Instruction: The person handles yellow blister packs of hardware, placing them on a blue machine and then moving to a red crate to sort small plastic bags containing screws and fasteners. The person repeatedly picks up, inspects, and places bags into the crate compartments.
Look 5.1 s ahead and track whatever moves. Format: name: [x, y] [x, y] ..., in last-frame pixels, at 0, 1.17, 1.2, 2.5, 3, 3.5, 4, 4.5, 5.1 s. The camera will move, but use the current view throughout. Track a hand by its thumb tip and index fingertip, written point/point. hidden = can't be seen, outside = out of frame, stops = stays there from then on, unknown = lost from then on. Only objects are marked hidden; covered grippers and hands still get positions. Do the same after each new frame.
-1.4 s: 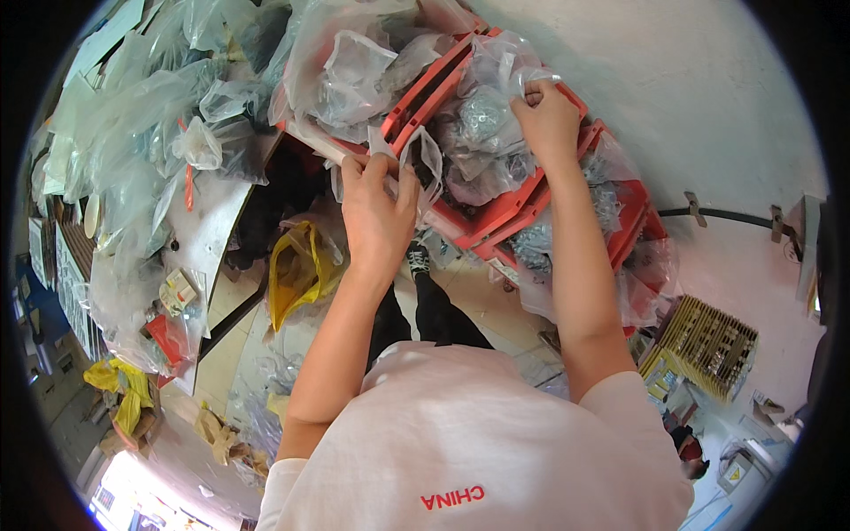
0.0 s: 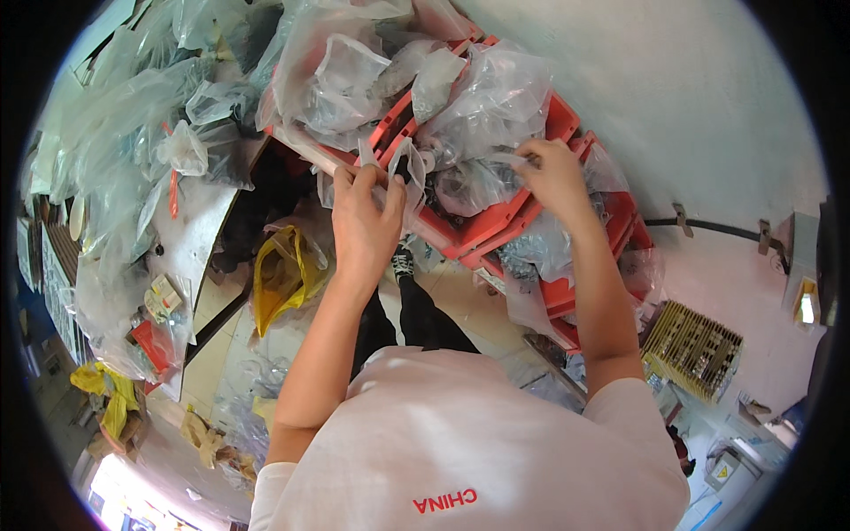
small clear bag of black parts: hidden [594, 126] [590, 119] [424, 245] [462, 247] [358, 269] [309, 315] [263, 315] [189, 312]
left hand: [395, 181]/[381, 183] [396, 186]/[382, 188] [396, 186]/[382, 188] [423, 264]/[420, 227] [442, 272]/[447, 217] [349, 288]/[343, 242] [294, 324]/[294, 288] [261, 329]/[240, 299] [228, 350]/[191, 339]
right hand: [516, 161]/[522, 155] [608, 127]/[609, 125] [606, 119]/[606, 118] [436, 267]/[442, 247] [476, 265]/[482, 246] [372, 325]/[378, 309] [347, 360]/[346, 356] [298, 342]/[299, 338] [222, 324]/[212, 317]

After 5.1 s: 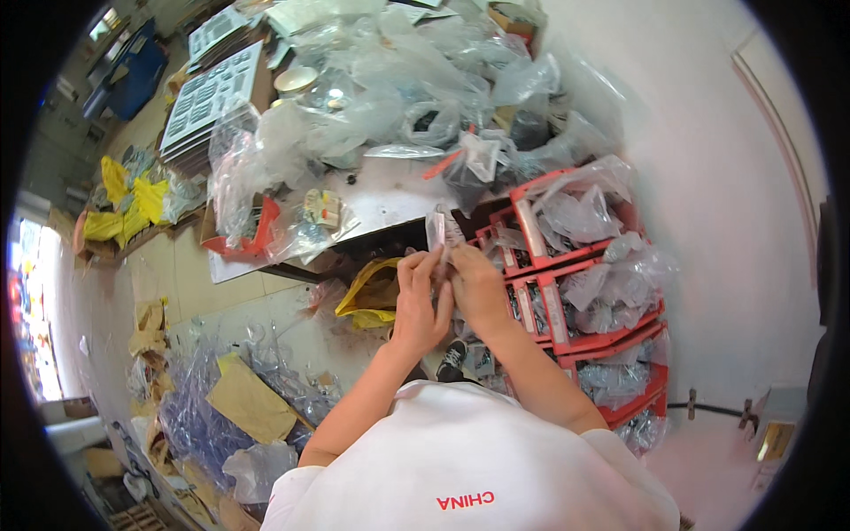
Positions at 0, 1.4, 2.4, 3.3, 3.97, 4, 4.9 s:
small clear bag of black parts: [442, 236] [383, 267] [434, 238] [469, 247] [356, 301] [354, 308] hidden
left hand: [440, 284]/[434, 251] [372, 248]/[372, 236] [403, 210]/[408, 199] [441, 214]/[450, 194] [351, 309]/[355, 307] [347, 317]/[353, 315] [325, 344]/[326, 344]
right hand: [449, 266]/[448, 256] [387, 283]/[377, 265] [433, 223]/[411, 213] [466, 234]/[449, 225] [505, 344]/[502, 345] [507, 346]/[503, 347] [530, 384]/[526, 380]

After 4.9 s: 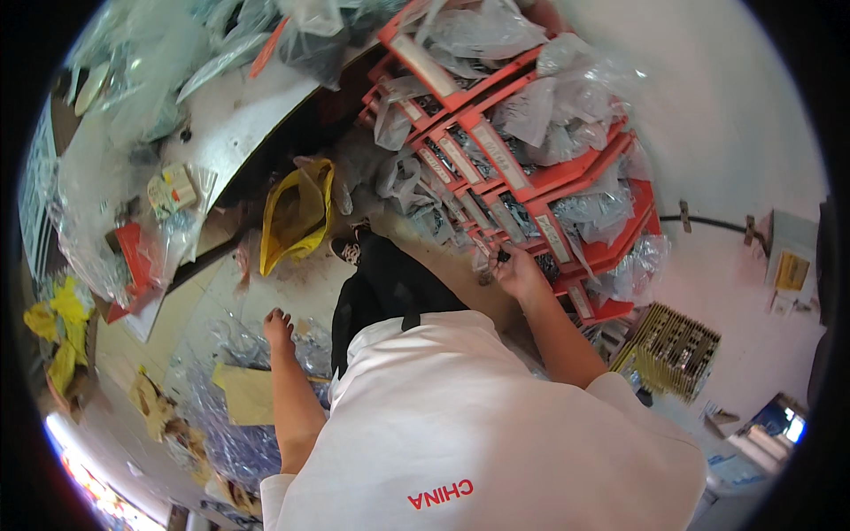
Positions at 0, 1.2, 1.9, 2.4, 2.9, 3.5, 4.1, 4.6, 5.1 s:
clear bag of dark washers with a white disc: hidden hidden [503, 19] [563, 18] [577, 25] [584, 30] [554, 33] [552, 37] [546, 29]
clear open bag of metal hardware: [481, 29] [481, 29] [431, 19] [449, 26] [458, 30] [392, 34] stops
crumpled clear bag of screws: hidden hidden [521, 36] [521, 36] [521, 36] [519, 30] [472, 10] outside outside
left hand: [276, 309]/[277, 306] [483, 73]/[482, 13] outside [457, 2]/outside [477, 8]/outside [514, 47]/[531, 29] [461, 7]/outside [448, 0]/outside outside
right hand: [503, 242]/[495, 238] [565, 39]/[574, 39] [526, 16]/[528, 22] [584, 1]/[590, 5] [607, 10]/[606, 14] [614, 14]/[611, 18] [572, 15]/[576, 17] [567, 19]/[582, 30] [527, 30]/[528, 35]

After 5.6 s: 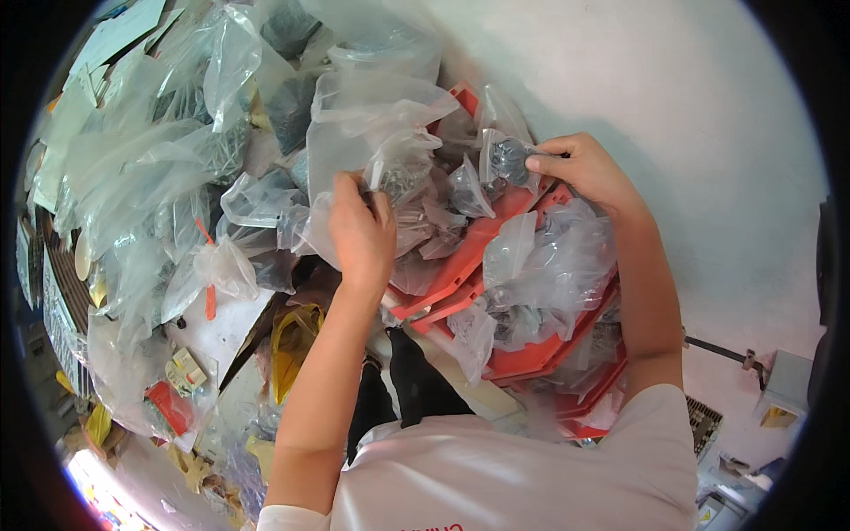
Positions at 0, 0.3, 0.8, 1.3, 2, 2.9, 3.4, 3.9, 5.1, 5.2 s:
large labeled clear bag of blue fasteners: [564, 259] [564, 259] [564, 259] [516, 305] [471, 358] [494, 364] stops
clear bag of dark washers with a white disc: [506, 159] [492, 178] stops
small bag of silver fasteners: [509, 250] [509, 250] [509, 250] [509, 250] [509, 250] [460, 244] [437, 230] [475, 222] hidden hidden
crumpled clear bag of screws: [401, 166] [438, 164] [444, 186] stops
small clear pouch of dark screws: hidden hidden hidden [588, 267] [588, 267] [569, 255] [557, 248] [570, 253] stops
left hand: [374, 194]/[362, 185] [417, 198]/[405, 181] [540, 259]/[571, 227] [489, 341]/[510, 332] [495, 406]/[456, 398] [422, 266]/[445, 234] [422, 248]/[427, 219] [474, 223]/[481, 227] [552, 261]/[540, 252] [555, 258]/[542, 250]
right hand: [529, 165]/[530, 167] [548, 179]/[557, 169] [511, 368]/[524, 365] [534, 358]/[536, 355] [564, 298]/[561, 288] [534, 246]/[534, 242] [567, 246]/[567, 244] [575, 246]/[574, 246] [576, 255]/[572, 253] [577, 257]/[573, 255]

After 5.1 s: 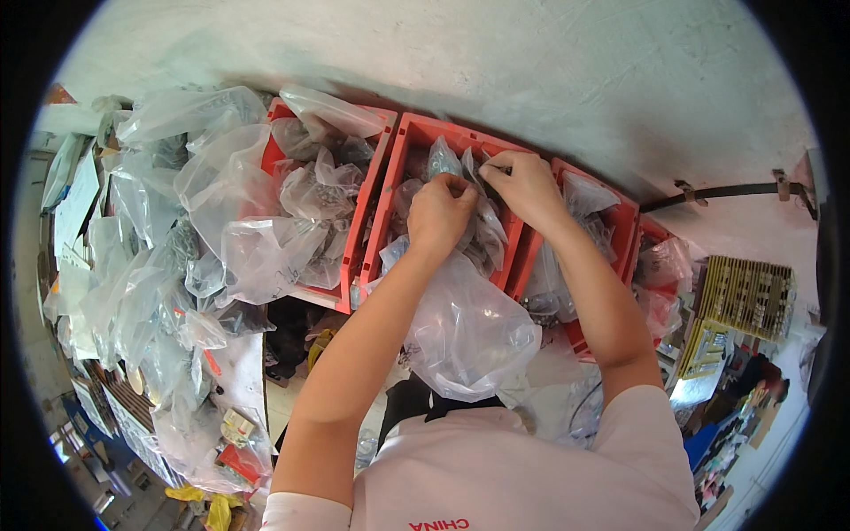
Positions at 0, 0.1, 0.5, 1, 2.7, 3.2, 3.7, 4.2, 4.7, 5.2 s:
large labeled clear bag of blue fasteners: [462, 325] [462, 325] [462, 325] [462, 325] [436, 292] [419, 267] [363, 254] [202, 327] [241, 360] [252, 383]
small clear pouch of dark screws: [474, 170] [474, 170] [471, 168] [475, 171] [482, 187] [482, 187] hidden hidden hidden hidden
translucent plastic bag of parts: hidden hidden hidden hidden hidden hidden hidden outside [433, 274] [450, 218]
left hand: [469, 189]/[457, 187] [470, 185]/[458, 184] [468, 171]/[465, 181] [460, 175]/[449, 176] [458, 382]/[456, 349] [349, 301]/[344, 292] [220, 305]/[227, 279] [255, 435]/[284, 337] [255, 441]/[267, 409] [268, 443]/[282, 419]
right hand: [481, 170]/[485, 170] [485, 171]/[488, 170] [484, 178]/[484, 176] [492, 175]/[498, 170] [504, 313]/[500, 297] [470, 320]/[452, 300] [442, 308]/[434, 299] outside [461, 301]/[463, 278] [496, 133]/[491, 125]

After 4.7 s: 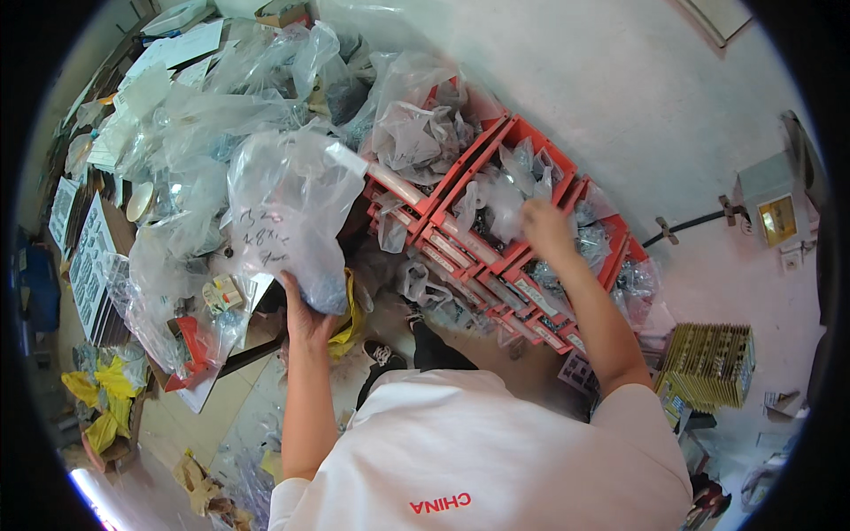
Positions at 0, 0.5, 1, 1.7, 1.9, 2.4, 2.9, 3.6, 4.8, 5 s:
large labeled clear bag of blue fasteners: [292, 219] [275, 254] [279, 259] [369, 288] [373, 312] [392, 336] [385, 353] [460, 389] [511, 337] [518, 319]
translucent plastic bag of parts: [502, 202] [531, 164] [530, 151] [517, 165] [517, 165] [517, 165] [517, 165] hidden hidden hidden
left hand: [278, 271]/[304, 256] [275, 294]/[300, 284] [284, 296]/[313, 287] [315, 309]/[336, 298] [307, 333]/[321, 313] [353, 341]/[367, 335] [382, 366]/[356, 351] [464, 407]/[459, 401] [445, 435]/[439, 428] [445, 433]/[440, 427]
right hand: [518, 220]/[523, 207] [571, 125]/[569, 123] [555, 105]/[552, 105] [356, 291]/[365, 277] [337, 339]/[351, 336] [335, 374]/[338, 365] [350, 380]/[353, 375] [479, 433]/[483, 393] [505, 340]/[510, 333] [516, 315]/[525, 312]

